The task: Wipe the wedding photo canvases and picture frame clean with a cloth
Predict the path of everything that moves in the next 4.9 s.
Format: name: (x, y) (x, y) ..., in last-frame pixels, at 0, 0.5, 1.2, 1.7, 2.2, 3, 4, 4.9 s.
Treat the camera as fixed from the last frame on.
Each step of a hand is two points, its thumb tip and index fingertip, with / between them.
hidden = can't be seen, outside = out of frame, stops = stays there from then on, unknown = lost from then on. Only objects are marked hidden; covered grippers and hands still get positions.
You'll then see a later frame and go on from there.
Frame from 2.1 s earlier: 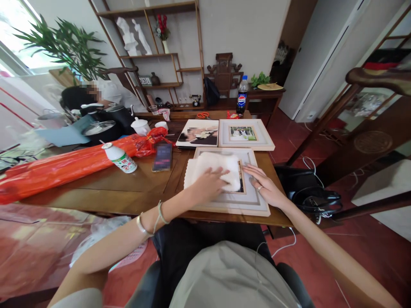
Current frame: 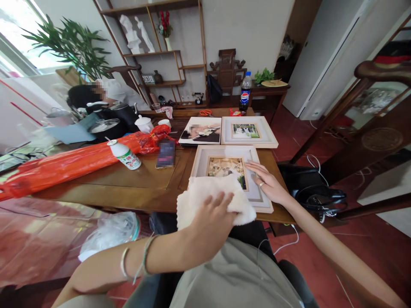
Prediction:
white cloth: (215, 200) (217, 150) (230, 185) (234, 149) (203, 156) (202, 167) (203, 162) (211, 162)
left hand: (226, 221)/(232, 215) (227, 162)/(230, 159) (247, 200)/(247, 196) (232, 161)/(245, 158) (205, 164)/(217, 164) (216, 179)/(217, 173) (210, 173)/(216, 170) (220, 175)/(227, 167)

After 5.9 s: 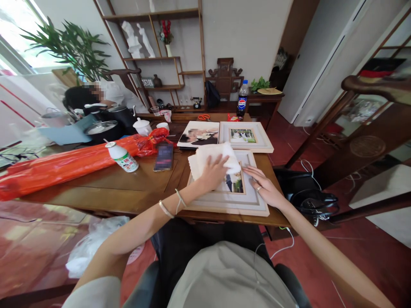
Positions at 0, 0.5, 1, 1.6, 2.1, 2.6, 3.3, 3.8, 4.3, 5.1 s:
white cloth: (214, 161) (218, 156) (234, 198) (219, 156) (230, 204) (213, 154) (232, 205) (212, 179) (201, 163) (207, 173)
left hand: (224, 173)/(230, 170) (222, 169)/(229, 167) (250, 216)/(251, 213) (226, 170)/(232, 168) (241, 220)/(245, 221) (220, 169)/(227, 165) (249, 224)/(247, 218) (221, 193)/(228, 190) (209, 175)/(214, 173) (213, 187)/(219, 187)

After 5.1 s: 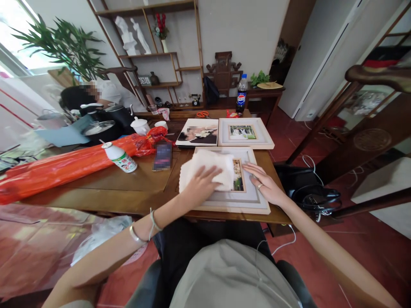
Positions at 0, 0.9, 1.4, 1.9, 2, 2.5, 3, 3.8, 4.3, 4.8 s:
white cloth: (207, 172) (208, 181) (222, 159) (232, 198) (229, 186) (236, 154) (218, 177) (229, 154) (224, 190) (206, 173)
left hand: (213, 186)/(219, 186) (216, 198)/(221, 197) (231, 173)/(236, 171) (246, 217)/(248, 213) (241, 204)/(243, 201) (242, 164)/(247, 163) (229, 192)/(235, 188) (232, 165)/(242, 164) (222, 207)/(236, 211) (212, 187)/(220, 188)

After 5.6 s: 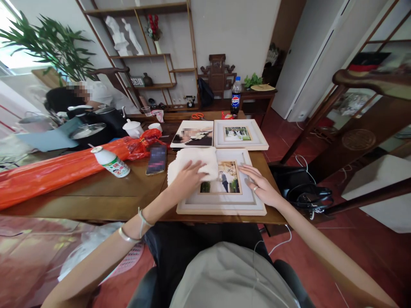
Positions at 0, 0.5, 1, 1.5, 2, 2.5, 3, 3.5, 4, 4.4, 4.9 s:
white cloth: (193, 167) (192, 167) (191, 181) (194, 157) (210, 202) (207, 150) (225, 204) (222, 156) (208, 158) (220, 175) (226, 190)
left hand: (201, 178)/(207, 175) (200, 178)/(206, 175) (199, 195)/(207, 192) (204, 168)/(210, 162) (222, 218)/(229, 212) (216, 165)/(221, 161) (234, 223)/(240, 221) (228, 166)/(236, 162) (216, 167)/(221, 168) (234, 190)/(238, 186) (238, 205)/(242, 200)

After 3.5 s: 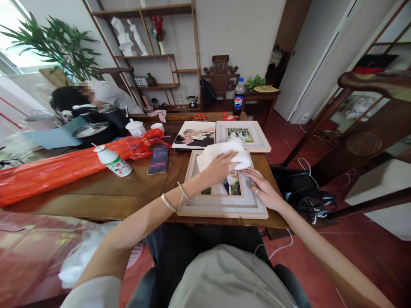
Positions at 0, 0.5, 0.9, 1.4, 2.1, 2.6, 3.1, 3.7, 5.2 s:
white cloth: (223, 157) (209, 159) (221, 177) (227, 192) (236, 216) (220, 194) (187, 182) (226, 155) (194, 186)
left hand: (229, 167)/(237, 164) (217, 169)/(222, 170) (235, 193)/(239, 188) (239, 208)/(243, 203) (257, 242)/(252, 237) (228, 213)/(231, 212) (193, 195)/(200, 196) (230, 168)/(237, 166) (203, 203)/(208, 203)
right hand: (249, 184)/(240, 172) (249, 183)/(241, 171) (249, 182)/(242, 168) (249, 181)/(241, 170) (248, 183)/(240, 170) (248, 183)/(240, 170) (248, 182)/(240, 170) (249, 183)/(239, 171) (250, 177)/(250, 165)

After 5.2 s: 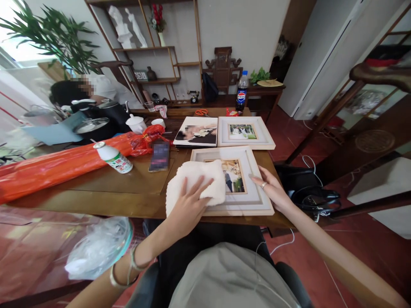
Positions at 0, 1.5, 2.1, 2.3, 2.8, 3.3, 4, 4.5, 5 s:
white cloth: (196, 184) (173, 183) (175, 172) stops
picture frame with golden-toned wedding photo: (224, 176) (257, 178) (292, 159) (293, 163) (305, 159) (280, 141) (257, 124) (245, 129) (243, 129)
picture frame with green garden wedding photo: (243, 132) (243, 132) (243, 132) (243, 131) (246, 135) (256, 168) (238, 192) (230, 186) (227, 183)
left hand: (205, 202)/(210, 201) (171, 205)/(173, 216) (234, 144)/(233, 145) (234, 140)/(232, 142) (239, 142)/(230, 144) (235, 179)/(226, 176) (219, 216)/(206, 213) (211, 211)/(199, 213) (206, 208)/(195, 208)
right hand: (255, 176)/(254, 163) (287, 182)/(291, 168) (330, 168)/(329, 159) (330, 173)/(333, 163) (341, 172)/(345, 161) unknown

